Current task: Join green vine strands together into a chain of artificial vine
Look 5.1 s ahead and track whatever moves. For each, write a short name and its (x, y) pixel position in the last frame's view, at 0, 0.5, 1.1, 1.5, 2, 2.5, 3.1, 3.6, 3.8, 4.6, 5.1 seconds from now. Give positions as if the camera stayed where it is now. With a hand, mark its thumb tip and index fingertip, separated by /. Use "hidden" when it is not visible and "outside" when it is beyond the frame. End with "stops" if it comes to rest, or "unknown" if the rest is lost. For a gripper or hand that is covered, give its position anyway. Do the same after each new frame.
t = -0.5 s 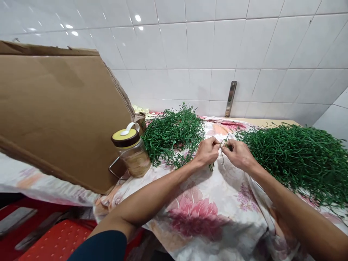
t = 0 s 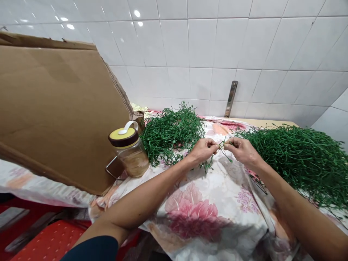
green artificial vine strand: (221, 146) (221, 147) (221, 148) (222, 149) (221, 148) (223, 147) (222, 149) (220, 152) (221, 151) (215, 142) (220, 143)
left hand: (219, 148)/(218, 151) (218, 148)/(218, 150) (221, 148)/(222, 151) (220, 150)/(222, 151) (218, 148)/(220, 149) (221, 148)/(221, 151) (221, 148)/(219, 153) (219, 152)/(217, 155) (220, 151)/(218, 155) (220, 141)/(218, 145) (224, 143)/(224, 141)
right hand: (224, 146)/(225, 148) (224, 147)/(222, 148) (225, 148)/(222, 149) (226, 149)/(223, 147) (225, 149)/(224, 150) (225, 149)/(223, 150) (224, 151)/(222, 152) (223, 154)/(223, 157) (222, 154)/(224, 158) (243, 132)/(241, 137) (222, 144)/(221, 147)

